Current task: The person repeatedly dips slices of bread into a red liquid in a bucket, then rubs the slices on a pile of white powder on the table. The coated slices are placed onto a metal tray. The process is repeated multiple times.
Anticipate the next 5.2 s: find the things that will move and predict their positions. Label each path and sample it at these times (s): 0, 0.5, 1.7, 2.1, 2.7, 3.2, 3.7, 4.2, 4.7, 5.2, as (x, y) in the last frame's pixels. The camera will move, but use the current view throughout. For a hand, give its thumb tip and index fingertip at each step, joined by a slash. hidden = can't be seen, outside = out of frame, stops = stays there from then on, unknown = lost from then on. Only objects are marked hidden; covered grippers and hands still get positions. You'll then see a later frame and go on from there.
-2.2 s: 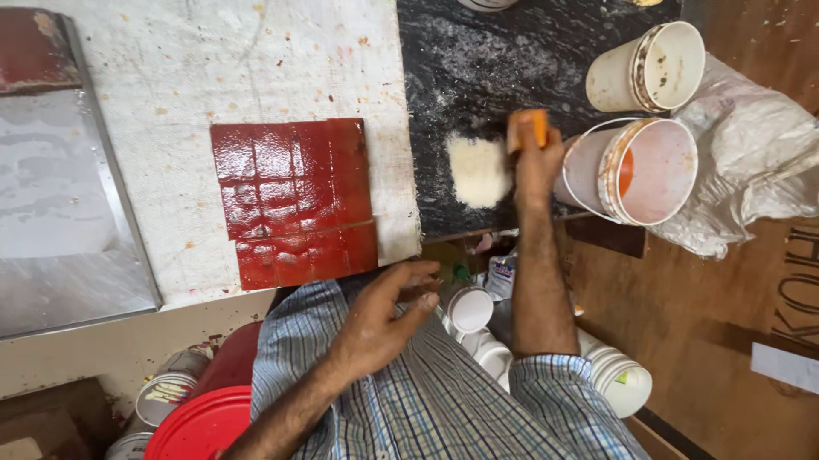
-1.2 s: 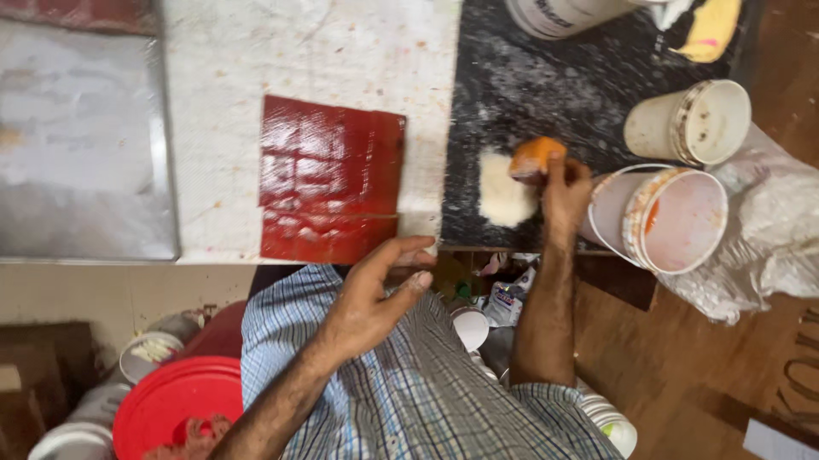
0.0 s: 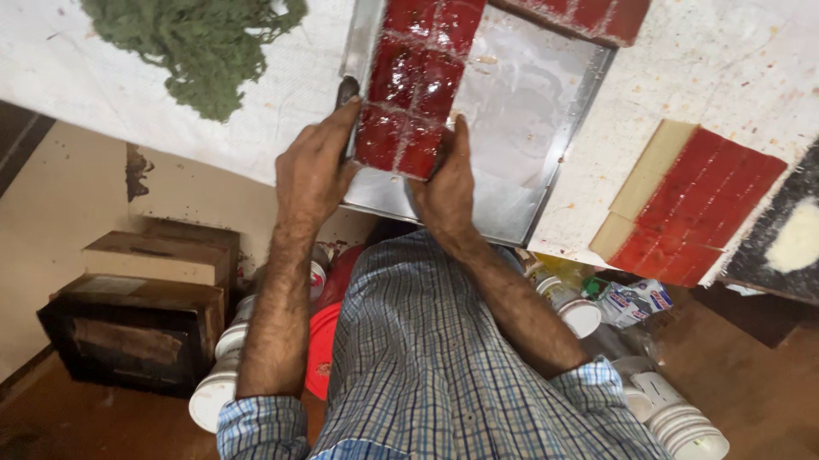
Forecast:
red-topped bread slice: (686, 149) (673, 143) outside outside outside outside outside outside outside outside
left hand: (357, 168)/(352, 100) (362, 202)/(346, 175) outside outside outside outside outside outside outside (793, 338)/(814, 292)
right hand: (404, 159)/(458, 114) (654, 143)/(673, 113) outside outside outside outside outside outside outside outside

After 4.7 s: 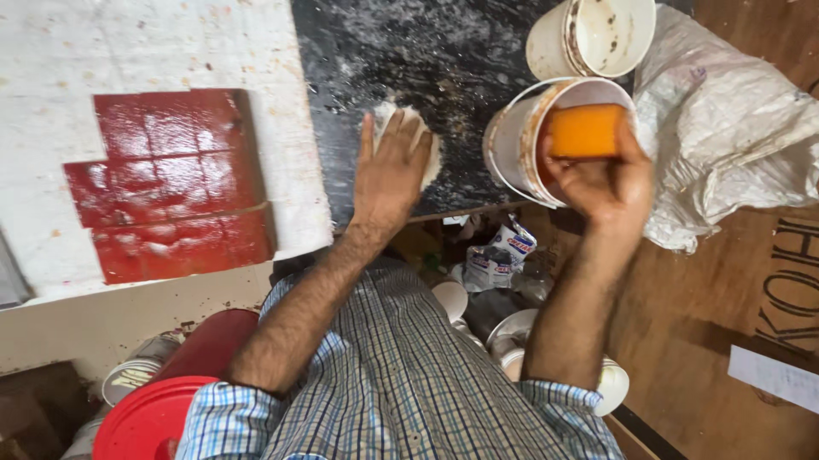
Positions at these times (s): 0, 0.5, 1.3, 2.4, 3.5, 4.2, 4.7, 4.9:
red-topped bread slice: (586, 132) (340, 85) (346, 89) outside outside stops
red-topped bread slice: (122, 125) (122, 125) (122, 125) (122, 125) (53, 77) (517, 174) (552, 165) (525, 163)
white syrup bucket with handle: (557, 141) (557, 141) (557, 141) (557, 141) (557, 141) (543, 174) stops
left hand: (424, 169)/(423, 128) (342, 266)/(338, 207) (320, 254)/(331, 199) outside (40, 394)/(47, 324) (511, 218)/(500, 146) (507, 222)/(494, 151) (505, 223)/(490, 153)
right hand: (629, 116)/(594, 101) (363, 79)/(403, 63) (376, 99)/(418, 86) outside (14, 110)/outside (514, 177)/(543, 144) (556, 160)/(550, 141) (519, 178)/(542, 144)

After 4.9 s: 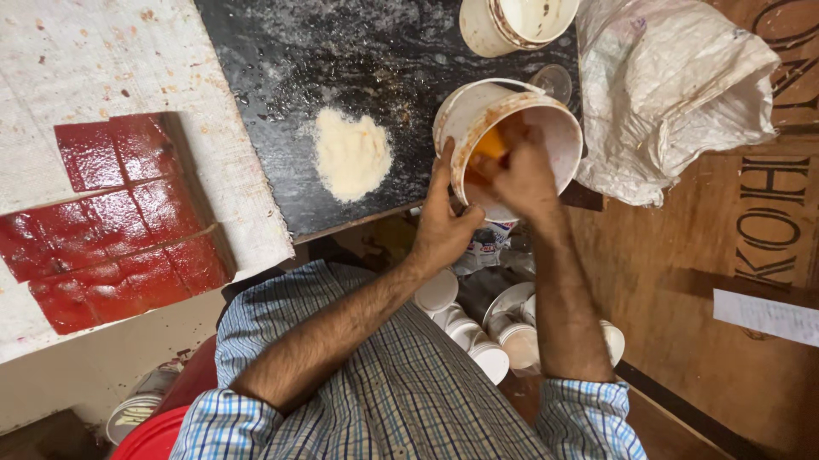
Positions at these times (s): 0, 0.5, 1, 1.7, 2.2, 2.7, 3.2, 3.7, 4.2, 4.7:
red-topped bread slice: (491, 144) (494, 159) (534, 123) (567, 108) (562, 96) (352, 108) (340, 112) (348, 109) outside outside
white syrup bucket with handle: (509, 149) (513, 153) (506, 124) (519, 124) stops
left hand: (475, 212)/(450, 143) (481, 213)/(453, 143) (490, 180)/(452, 120) (357, 230)/(342, 188) (292, 268)/(287, 226) (238, 304)/(233, 251) (255, 292)/(249, 240) (28, 312)/(21, 263) outside outside
right hand: (485, 162)/(504, 123) (488, 158)/(484, 140) (585, 108)/(543, 84) (624, 98)/(576, 73) (585, 91)/(558, 67) (336, 95)/(358, 93) (317, 111)/(370, 92) (316, 114)/(366, 65) outside outside

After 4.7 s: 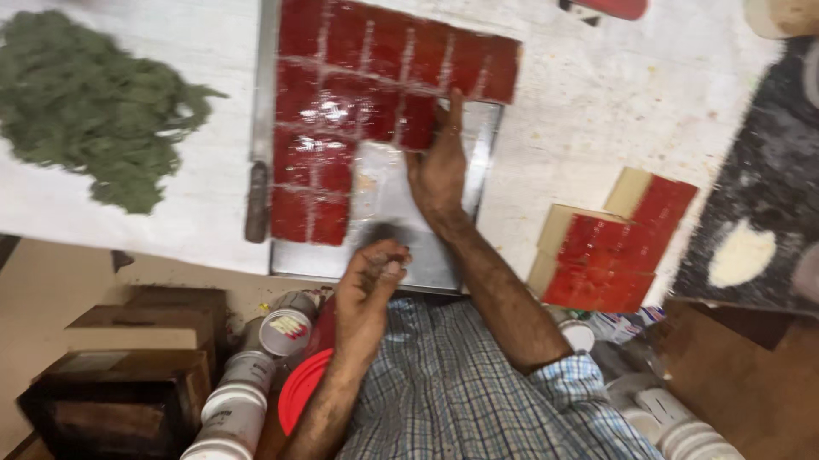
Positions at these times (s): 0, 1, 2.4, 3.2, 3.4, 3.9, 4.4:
red-topped bread slice: (642, 198) outside outside outside outside outside outside
white syrup bucket with handle: (807, 279) (807, 279) outside outside outside outside outside
left hand: (395, 266)/(394, 246) outside/(814, 325) outside outside outside outside (777, 357)/(773, 317)
right hand: (394, 145)/(457, 95) outside outside outside outside outside outside

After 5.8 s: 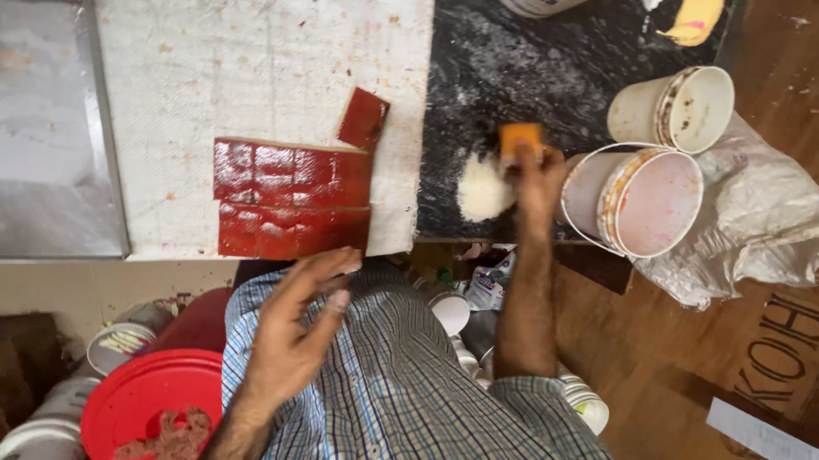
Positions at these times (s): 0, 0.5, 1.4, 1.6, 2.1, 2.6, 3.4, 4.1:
red-topped bread slice: (520, 143) (439, 115) (22, 38) outside stops
red-topped bread slice: (363, 119) (363, 119) (363, 119) (363, 119) (549, 123) (616, 212) (618, 216) (608, 208)
white syrup bucket with handle: (637, 201) (637, 201) (637, 201) (637, 201) (637, 201) (610, 219) (614, 224) (621, 222)
left hand: (342, 297)/(346, 253) (65, 265)/(76, 229) outside/(2, 200) outside/(23, 215) (360, 288)/(384, 244) (613, 255)/(597, 198) (591, 260)/(594, 201) (593, 263)/(592, 201)
right hand: (513, 146)/(535, 147) (438, 122)/(477, 87) (43, 105)/(80, 26) (221, 61)/(285, 18) (551, 119)/(574, 81) (623, 224)/(642, 197) (625, 223)/(641, 196) (582, 221)/(592, 205)

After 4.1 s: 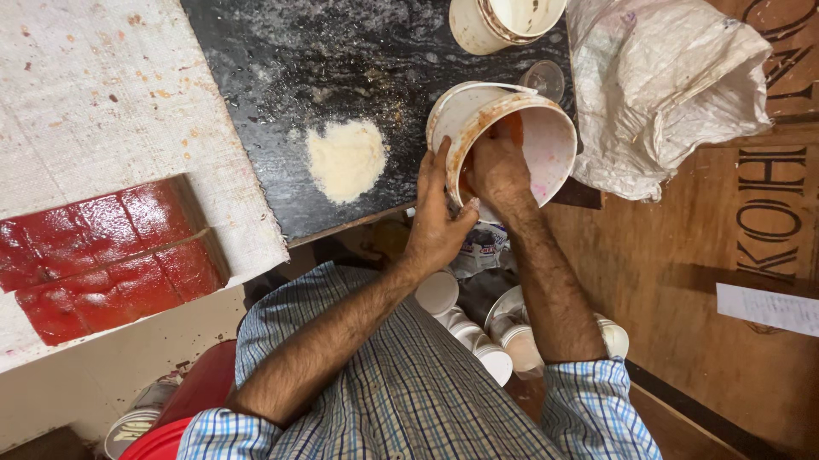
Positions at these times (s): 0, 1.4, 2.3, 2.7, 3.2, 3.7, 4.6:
red-topped bread slice: (493, 138) (660, 95) (562, 111) (467, 116) (347, 131) (355, 120) (351, 120)
white syrup bucket with handle: (504, 149) (489, 121) stops
left hand: (473, 209)/(442, 143) (360, 219)/(359, 193) (204, 309)/(217, 272) (86, 352)/(111, 306) outside outside outside
right hand: (465, 163)/(472, 142) (711, 104)/(694, 28) (600, 97)/(572, 65) (453, 124)/(503, 101) (338, 121)/(402, 96) (348, 125)/(377, 126) (358, 115)/(384, 108)

